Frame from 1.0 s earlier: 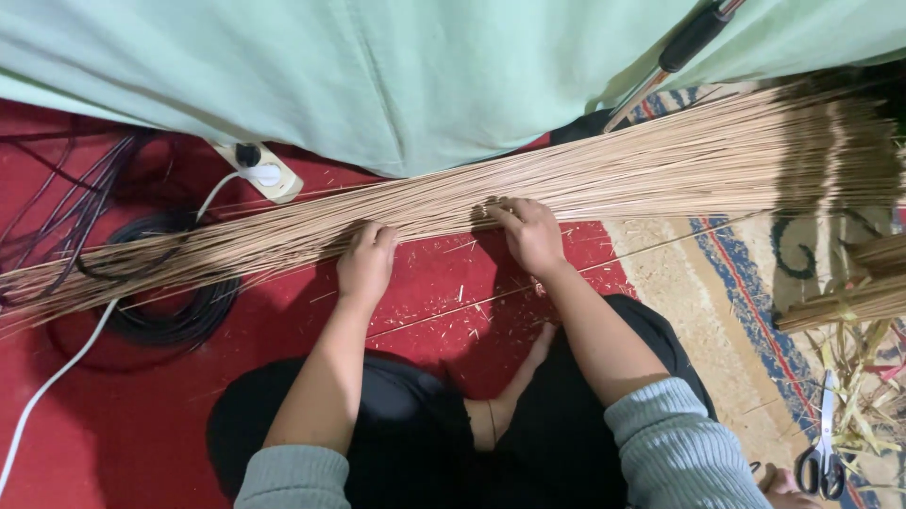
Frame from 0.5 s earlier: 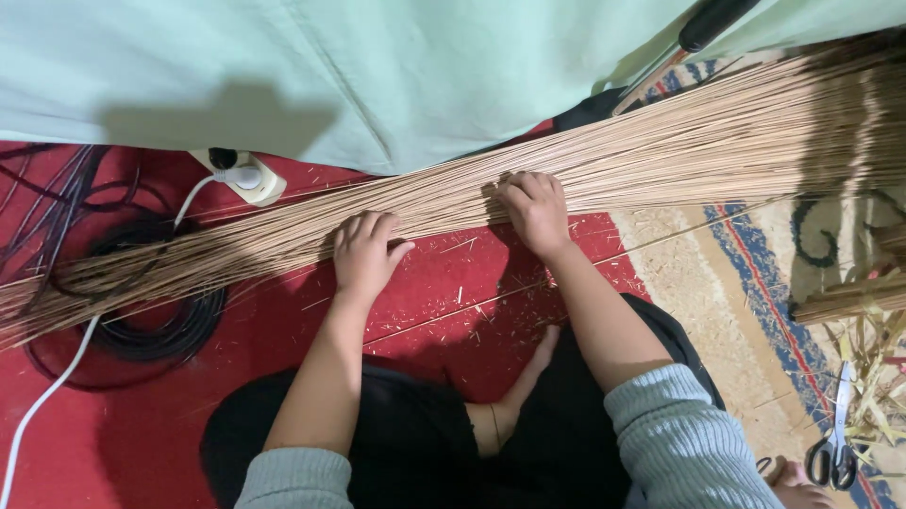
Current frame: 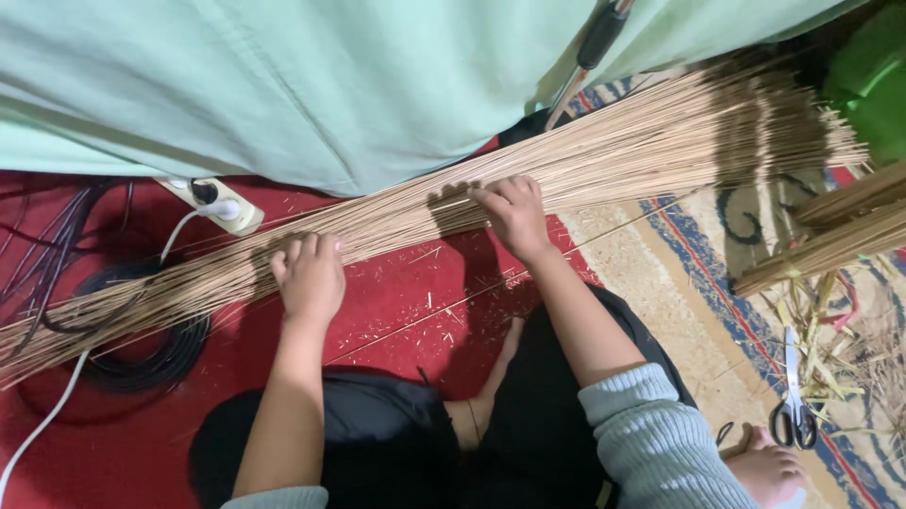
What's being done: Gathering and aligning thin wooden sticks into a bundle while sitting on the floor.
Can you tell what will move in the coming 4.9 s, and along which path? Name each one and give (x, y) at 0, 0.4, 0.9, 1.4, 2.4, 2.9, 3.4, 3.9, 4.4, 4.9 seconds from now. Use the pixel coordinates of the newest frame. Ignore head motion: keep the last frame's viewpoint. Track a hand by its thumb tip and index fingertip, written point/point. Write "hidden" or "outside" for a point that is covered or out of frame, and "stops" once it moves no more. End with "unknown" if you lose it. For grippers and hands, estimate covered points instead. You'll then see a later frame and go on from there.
single long thin wooden stick: hidden (350, 296) (320, 330) (254, 379) (232, 384) (228, 388) (222, 398) (227, 384) (228, 370) (229, 378)
left hand: (340, 247)/(332, 249) (343, 307)/(339, 302) (309, 340)/(307, 335) (338, 349)/(335, 341) (335, 348)/(330, 345) (327, 334)/(317, 335) (264, 344)/(259, 337) (329, 350)/(325, 347) (327, 330)/(321, 328) (340, 344)/(327, 337)
right hand: (481, 200)/(474, 197) (464, 259)/(453, 253) (480, 278)/(473, 270) (483, 291)/(483, 286) (489, 288)/(492, 284) (487, 289)/(490, 288) (488, 293)/(493, 290) (498, 285)/(504, 280) (493, 289)/(500, 286) (488, 288)/(497, 285)

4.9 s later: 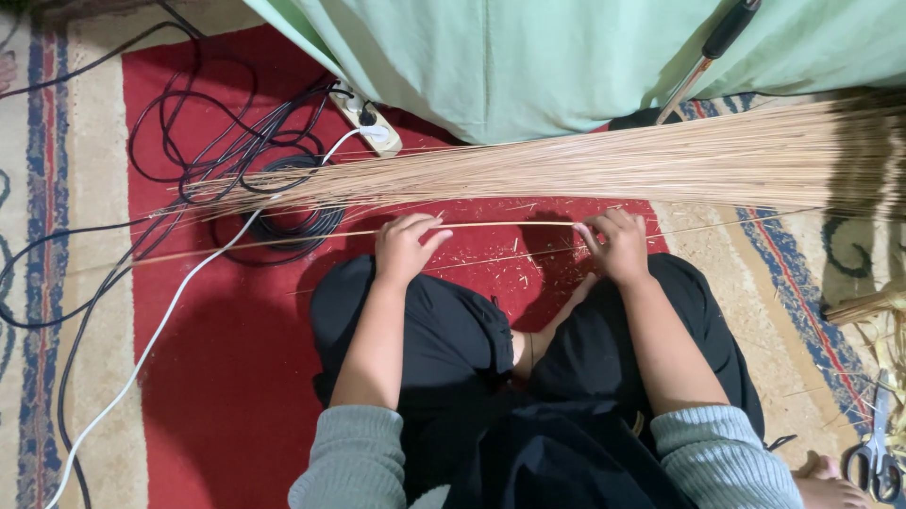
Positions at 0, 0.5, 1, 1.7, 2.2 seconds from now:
left hand: (447, 233)/(439, 224) (435, 236)/(432, 239) (430, 226)/(425, 229) (453, 237)/(451, 224) (443, 233)/(440, 228)

